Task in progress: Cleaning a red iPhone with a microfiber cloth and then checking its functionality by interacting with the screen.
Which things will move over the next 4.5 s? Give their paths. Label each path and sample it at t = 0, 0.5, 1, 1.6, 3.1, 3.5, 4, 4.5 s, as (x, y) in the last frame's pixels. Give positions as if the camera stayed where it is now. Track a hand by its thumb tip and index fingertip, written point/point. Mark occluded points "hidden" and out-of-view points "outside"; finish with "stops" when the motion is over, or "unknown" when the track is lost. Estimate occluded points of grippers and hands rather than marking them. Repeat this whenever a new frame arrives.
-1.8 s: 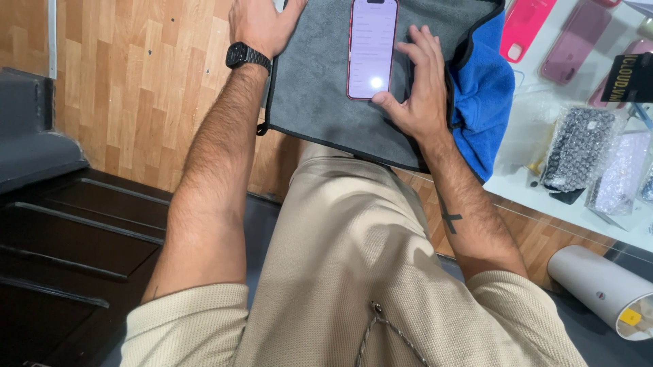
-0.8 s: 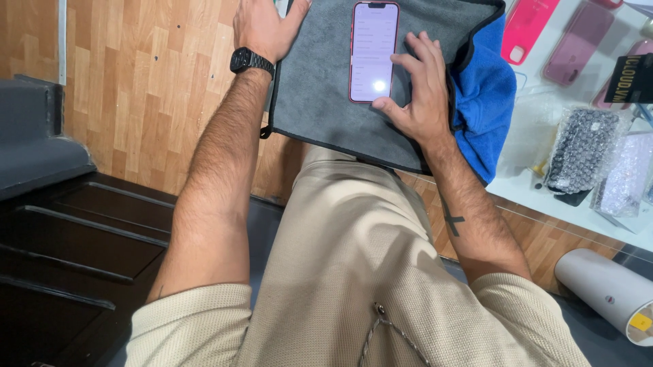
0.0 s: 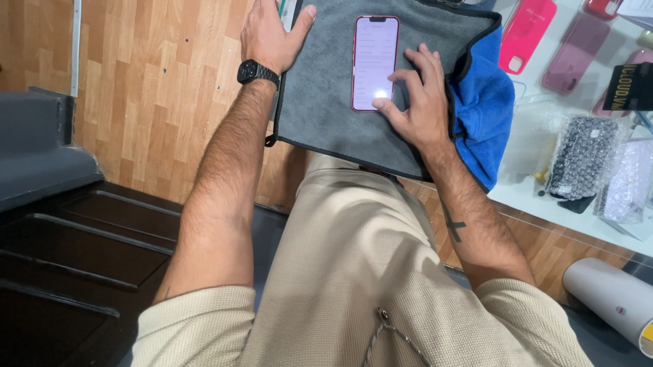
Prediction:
left hand: (310, 8)/outside (310, 7)/(279, 3) (310, 7)/outside (297, 14)/outside (294, 33)/outside (300, 22)/outside (312, 20)/outside (313, 18)/outside
right hand: (376, 100)/(395, 78) (383, 98)/(401, 75) (381, 102)/(398, 62) (373, 104)/(390, 60) (388, 115)/(411, 64) (382, 103)/(402, 62) (392, 102)/(407, 72) (397, 99)/(409, 75)

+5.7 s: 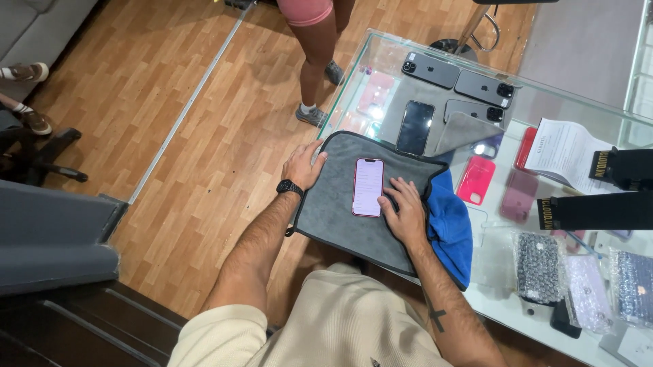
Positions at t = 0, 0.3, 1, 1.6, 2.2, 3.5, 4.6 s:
right hand: (378, 199)/(384, 190) (378, 198)/(384, 189) (377, 198)/(384, 189) (377, 198)/(383, 190) (378, 198)/(383, 190) (381, 198)/(388, 207) (378, 200)/(382, 207)

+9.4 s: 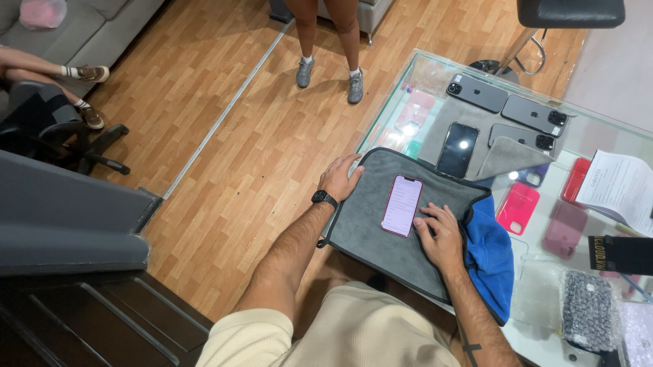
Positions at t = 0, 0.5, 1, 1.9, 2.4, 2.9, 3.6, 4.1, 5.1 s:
right hand: (415, 220)/(418, 226) (415, 221)/(418, 226) (414, 221)/(418, 226) (414, 219)/(418, 225) (414, 219)/(418, 225) (414, 219)/(418, 225) (414, 219)/(417, 226) (414, 219)/(417, 226) (463, 186)/(446, 172)

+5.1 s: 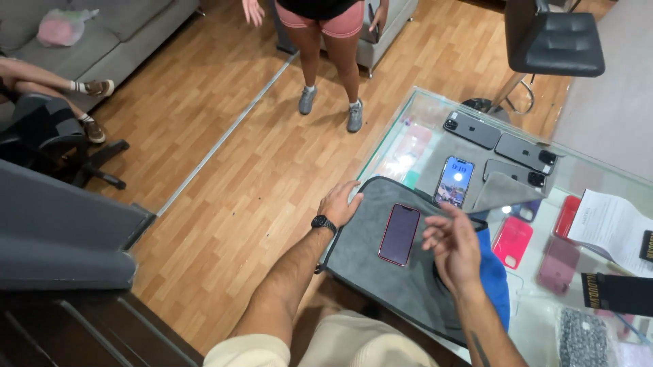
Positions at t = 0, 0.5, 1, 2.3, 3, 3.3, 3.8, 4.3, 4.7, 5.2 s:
red iPhone: (399, 234) (399, 234) (399, 234) (400, 231) (411, 243) (409, 244) (398, 251) (401, 242) (402, 241) (408, 245)
gray and blue microfiber cloth: (410, 265) (410, 265) (410, 265) (418, 253) (416, 256) (415, 245) (415, 235) stops
left hand: (361, 195)/(360, 182) (362, 193)/(359, 181) (361, 194)/(359, 181) (409, 260)/(394, 222) (396, 269)/(394, 229) stops
right hand: (461, 218)/(444, 204) (415, 240)/(413, 236) (413, 242)/(411, 239) (450, 265)/(452, 264) (435, 267)/(438, 255) (437, 244)/(431, 235) (402, 244)/(398, 237) (413, 257)/(408, 252) (410, 261)/(405, 258) (434, 243)/(428, 236)

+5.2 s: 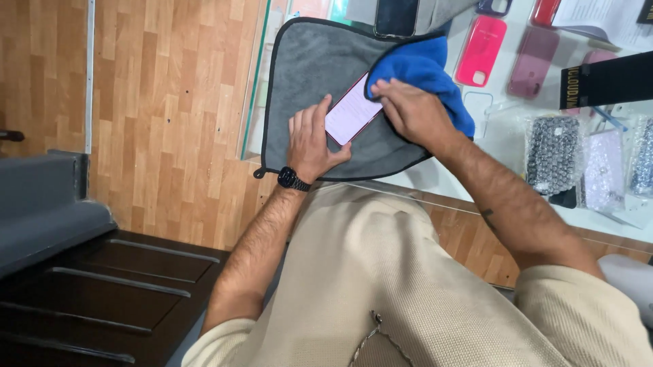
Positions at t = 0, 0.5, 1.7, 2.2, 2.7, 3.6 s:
gray and blue microfiber cloth: (362, 94) (366, 98) (374, 109) (368, 117) (368, 117) (378, 113)
right hand: (385, 100)/(377, 92) (369, 90)/(364, 83) (418, 114)/(417, 106) outside outside (415, 108)/(418, 97)

